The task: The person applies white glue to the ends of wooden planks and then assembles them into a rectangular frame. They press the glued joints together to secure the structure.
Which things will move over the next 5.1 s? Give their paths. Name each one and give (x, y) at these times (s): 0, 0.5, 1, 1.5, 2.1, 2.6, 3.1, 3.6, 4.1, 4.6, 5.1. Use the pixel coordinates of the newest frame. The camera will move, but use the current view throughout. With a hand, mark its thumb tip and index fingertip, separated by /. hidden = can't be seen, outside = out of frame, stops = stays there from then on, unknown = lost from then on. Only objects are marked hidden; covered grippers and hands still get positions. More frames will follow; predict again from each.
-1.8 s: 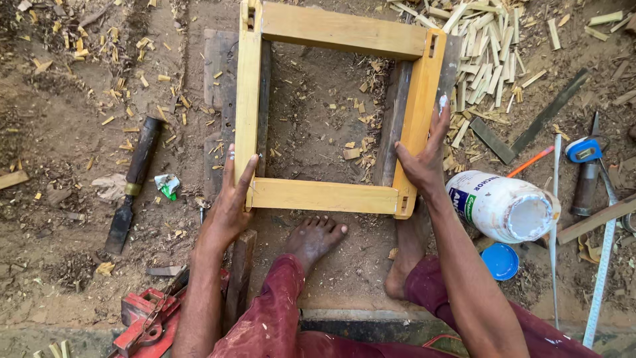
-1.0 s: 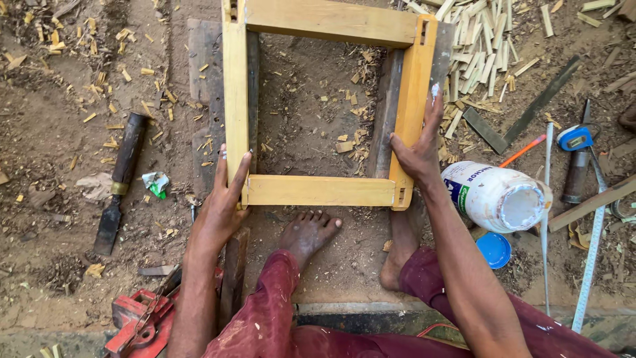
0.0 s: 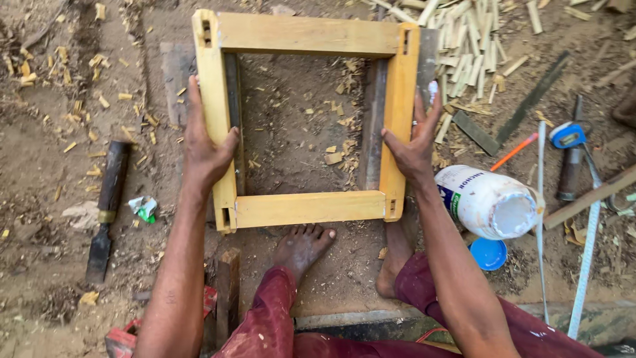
rectangular wooden frame: (309, 120) (309, 117) (308, 119) (311, 130) (308, 130) (309, 132) (311, 130) (311, 136) (312, 132) (308, 131) (297, 131)
left hand: (235, 131)/(184, 78) (233, 129)/(180, 79) (232, 131)/(181, 82) (233, 137)/(189, 97) (235, 134)/(182, 94) (240, 140)/(184, 97) (239, 139)/(188, 91) (254, 116)/(199, 65) (270, 95)/(237, 44) (264, 97)/(232, 40) (250, 123)/(233, 68)
right hand: (386, 132)/(437, 88) (385, 127)/(436, 82) (384, 131)/(437, 87) (386, 142)/(438, 106) (383, 141)/(431, 104) (382, 144)/(429, 99) (385, 145)/(434, 105) (391, 113)/(434, 79) (374, 95)/(400, 52) (372, 86)/(399, 44) (606, 213)/outside

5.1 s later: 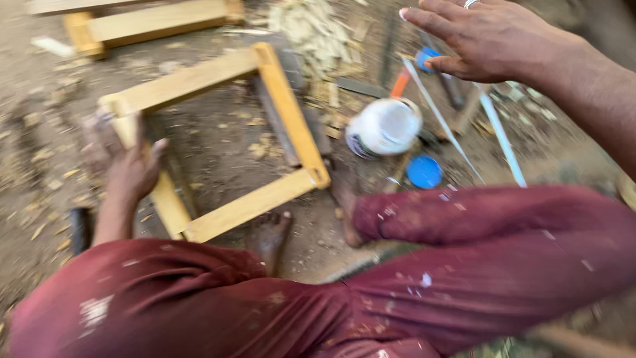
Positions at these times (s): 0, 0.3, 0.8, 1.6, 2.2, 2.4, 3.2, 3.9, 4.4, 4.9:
white glue jar: (384, 128) (384, 128) (384, 128) (384, 128) (384, 128) (384, 128) (384, 128) (362, 146) (386, 24) hidden
round blue lid: (424, 172) (424, 172) (424, 172) (424, 172) (441, 172) (434, 138) (386, 122) (380, 137) hidden hidden
left hand: (162, 144)/(139, 113) (156, 167)/(138, 143) (147, 187)/(145, 166) (158, 198)/(142, 181) (187, 152)/(161, 130) (171, 144)/(147, 118) (161, 152)/(139, 134) (130, 223)/(114, 200) outside/(45, 262) (329, 197)/(324, 165)
right hand: (425, 68)/(407, 9) (455, 129)/(458, 74) (419, 204)/(430, 174) (396, 170)/(407, 158) (421, 185)/(451, 144) (412, 164)/(459, 116) (375, 126)/(405, 81) (341, 129)/(368, 91) (289, 92)/(299, 50) (362, 233)/(373, 191)

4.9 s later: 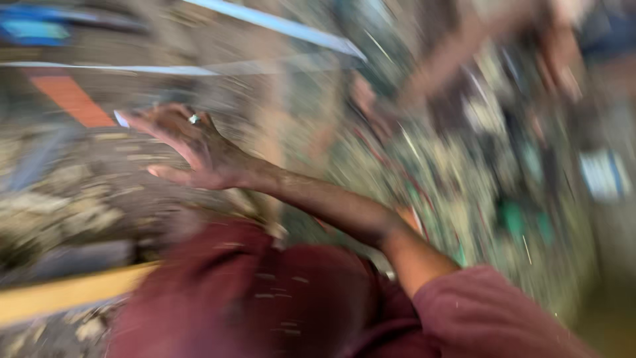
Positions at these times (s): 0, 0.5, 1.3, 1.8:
right hand: (146, 168)/(125, 113) (302, 204)/(299, 186) (88, 82)/(69, 45) (173, 107)/(178, 74)

